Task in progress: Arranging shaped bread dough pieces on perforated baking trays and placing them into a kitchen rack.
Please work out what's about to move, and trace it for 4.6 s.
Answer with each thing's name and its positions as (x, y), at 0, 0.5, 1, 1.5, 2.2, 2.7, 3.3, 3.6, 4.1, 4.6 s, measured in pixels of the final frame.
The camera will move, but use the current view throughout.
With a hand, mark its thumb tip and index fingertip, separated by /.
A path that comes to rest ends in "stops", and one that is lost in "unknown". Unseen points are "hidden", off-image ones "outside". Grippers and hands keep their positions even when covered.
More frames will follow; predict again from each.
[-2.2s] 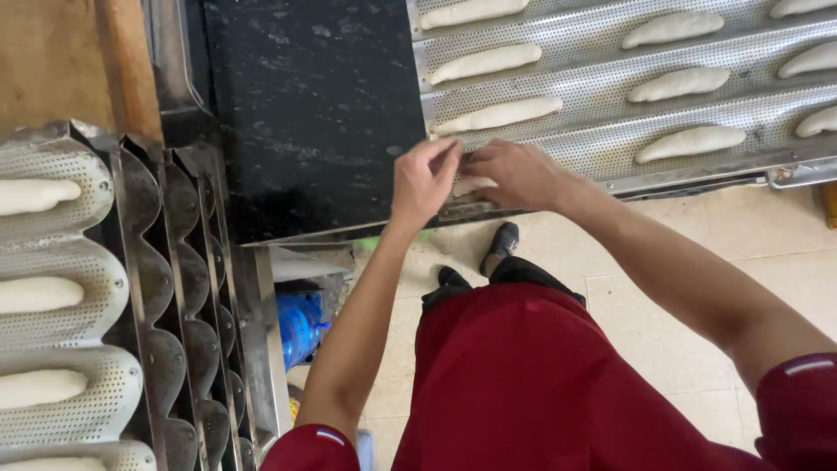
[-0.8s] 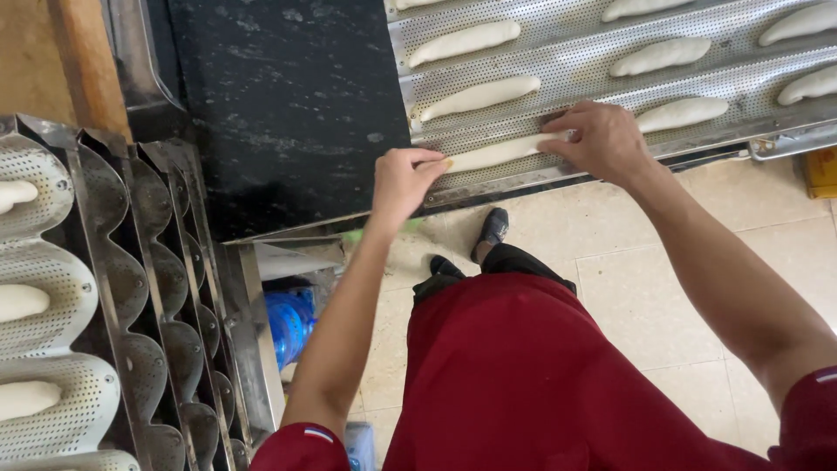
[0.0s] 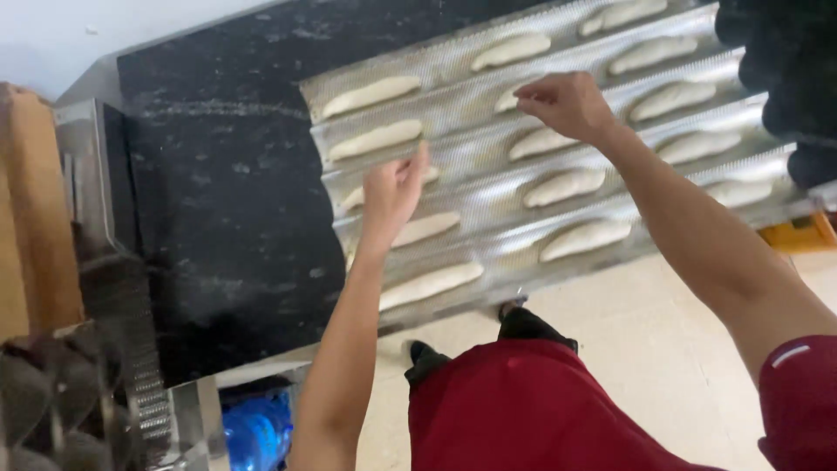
shaped dough piece: (510, 51) (517, 53) (540, 5) (538, 18) (551, 20) (542, 1) stops
shaped dough piece: (517, 98) (517, 98) (517, 98) (517, 98) (517, 98) (544, 88) (558, 63) (567, 42) (555, 54) (570, 38)
left hand: (426, 156)/(419, 164) (511, 18)/(508, 39) (530, 17)/(522, 10) (497, 30)/(499, 33) (497, 53)/(489, 49) (511, 50)/(504, 52) (553, 72)/(543, 63) (532, 55)/(528, 50) (488, 93)/(481, 91) (489, 90)/(482, 83)
right hand: (520, 103)/(520, 91) (513, 65)/(511, 50) (562, 20)/(553, 7) (581, 18)/(578, 12) (577, 36)/(576, 25) (539, 89)/(532, 72) (570, 82)/(560, 60) (579, 48)/(566, 43) (580, 73)/(580, 58) (580, 72)/(581, 55)

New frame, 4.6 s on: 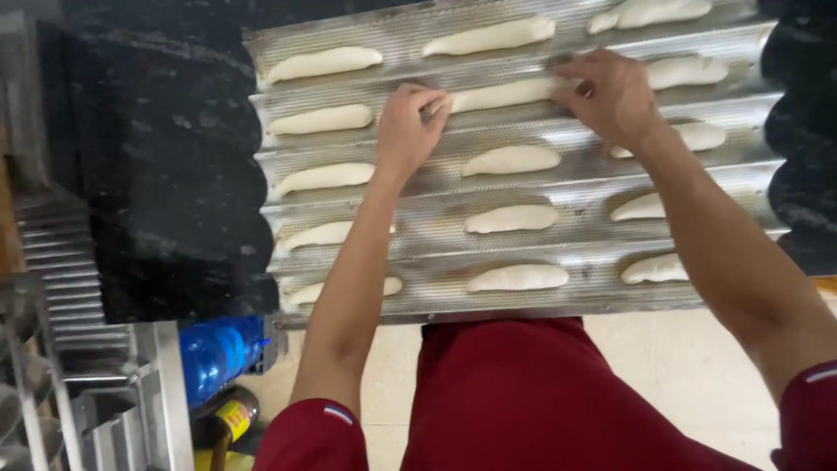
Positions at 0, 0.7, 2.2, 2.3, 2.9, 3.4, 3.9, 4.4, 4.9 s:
shaped dough piece: (500, 96) (442, 136) stops
shaped dough piece: (511, 161) (506, 156) (483, 157) (481, 157) (429, 186) stops
shaped dough piece: (511, 218) (511, 218) (511, 218) (511, 218) (513, 178) (494, 151) (484, 160) (486, 157) (482, 137)
left hand: (449, 105)/(444, 95) (499, 138)/(496, 142) (451, 147)/(447, 139) (449, 143)/(443, 133) (497, 157)/(496, 170) (478, 150)/(481, 133) (421, 172)/(426, 162) (435, 174)/(429, 168) (440, 171)/(437, 161)
right hand: (552, 97)/(556, 77) (514, 168)/(509, 132) (542, 130)/(546, 112) (540, 131)/(546, 113) (504, 197)/(497, 165) (526, 154)/(516, 137) (550, 151)/(547, 140) (536, 152)/(536, 138) (534, 144)/(532, 136)

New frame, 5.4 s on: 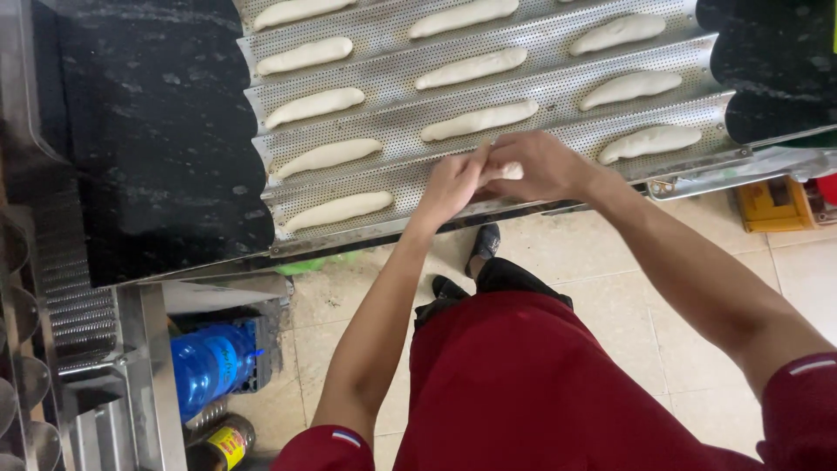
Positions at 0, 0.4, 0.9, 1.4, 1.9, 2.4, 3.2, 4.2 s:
shaped dough piece: (505, 171) (496, 161) (488, 155) (480, 164) (732, 39) stops
left hand: (486, 150)/(486, 168) (501, 163)/(495, 150) (444, 160)/(447, 154) (434, 179)/(424, 171) (495, 92)/(488, 92) outside outside outside
right hand: (493, 188)/(484, 173) (517, 174)/(510, 157) (535, 149)/(528, 137) (538, 154)/(537, 141) (607, 42)/(604, 31) outside outside outside

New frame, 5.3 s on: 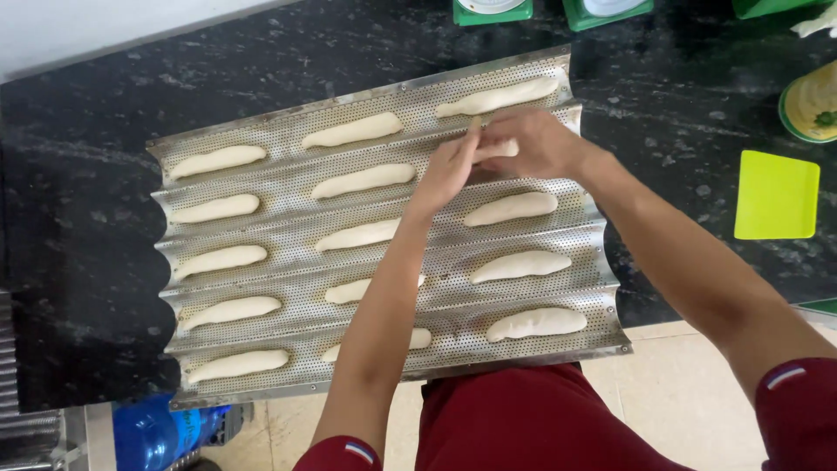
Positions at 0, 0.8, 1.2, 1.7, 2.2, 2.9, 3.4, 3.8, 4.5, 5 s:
shaped dough piece: (497, 149) (505, 138) (507, 147) (491, 148) (461, 152) stops
shaped dough piece: (510, 208) (510, 208) (510, 208) (510, 208) (478, 197) (481, 188) (481, 200) (479, 208) (428, 261) (428, 261)
shaped dough piece: (521, 266) (521, 266) (521, 266) (521, 266) (521, 266) (521, 266) (521, 266) (521, 266) (480, 245) (484, 225)
left hand: (477, 130)/(489, 140) (470, 138)/(471, 132) (453, 150)/(453, 145) (443, 146)/(434, 136) (465, 165)/(469, 167) (465, 166)/(466, 153) (433, 186)/(430, 177) (439, 185)/(434, 174) (470, 196)/(479, 213) (466, 204)/(467, 188)
right hand: (488, 167)/(481, 146) (530, 131)/(528, 118) (549, 141)/(550, 123) (543, 140)/(542, 117) (473, 204)/(463, 189) (527, 161)/(516, 144) (547, 164)/(548, 147) (545, 163)/(545, 145) (478, 244)/(470, 220) (516, 201)/(505, 183)

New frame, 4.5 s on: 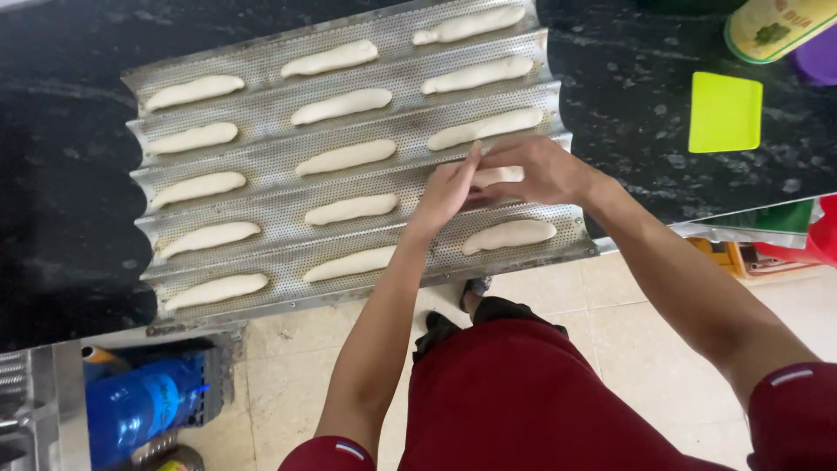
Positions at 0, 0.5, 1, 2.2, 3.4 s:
shaped dough piece: (498, 175) (501, 160) (493, 170) (466, 144) (466, 144)
shaped dough piece: (509, 235) (509, 235) (509, 235) (497, 195) (493, 186)
left hand: (481, 156)/(488, 176) (479, 156)/(479, 146) (445, 179)/(443, 173) (484, 167)/(496, 190) (448, 202)/(445, 191)
right hand: (489, 197)/(482, 175) (526, 156)/(515, 142) (547, 159)/(545, 144) (501, 210)/(487, 185) (548, 174)/(546, 159)

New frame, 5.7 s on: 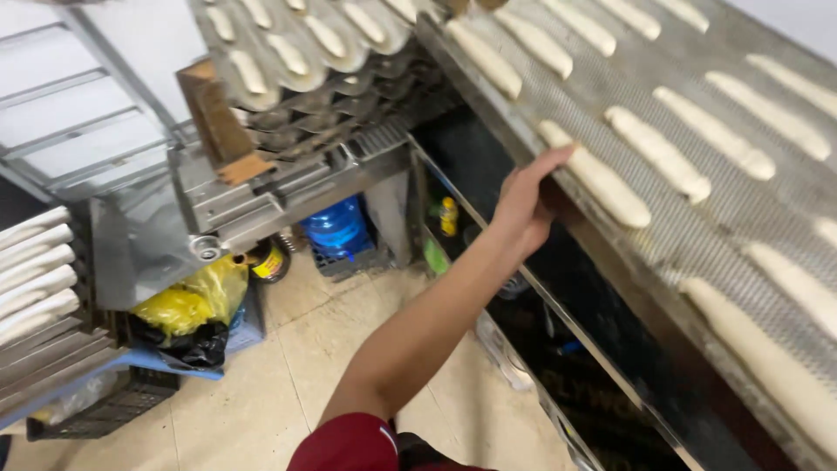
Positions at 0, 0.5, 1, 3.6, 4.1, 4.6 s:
perforated baguette tray: (700, 157) (576, 73) (485, 10) (329, 158) (295, 192) (302, 271)
left hand: (561, 151)/(563, 140) (424, 13)/(408, 38) outside (228, 170)/(245, 167) (206, 280)/(220, 276) (219, 386)/(239, 366)

